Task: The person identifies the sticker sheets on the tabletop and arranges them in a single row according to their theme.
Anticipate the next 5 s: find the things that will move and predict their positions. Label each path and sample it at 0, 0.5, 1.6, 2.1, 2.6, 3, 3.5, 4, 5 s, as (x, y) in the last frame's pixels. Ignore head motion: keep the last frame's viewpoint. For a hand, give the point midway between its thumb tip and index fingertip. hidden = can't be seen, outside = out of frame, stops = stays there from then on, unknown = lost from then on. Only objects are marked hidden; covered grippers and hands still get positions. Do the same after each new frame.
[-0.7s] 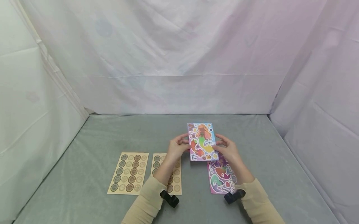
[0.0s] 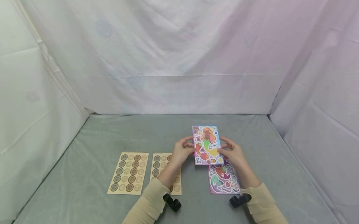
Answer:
orange-haired mermaid sticker sheet: (208, 144) (211, 146) (223, 152) (231, 156) (236, 159) (240, 162) (244, 165) (250, 169) (253, 172)
left hand: (196, 144) (200, 145) (210, 151) (219, 156) (224, 159) (227, 162) (232, 164) (238, 167) (241, 170)
right hand: (220, 144) (224, 146) (235, 152) (244, 156) (250, 159) (253, 161) (258, 165) (264, 168) (266, 172)

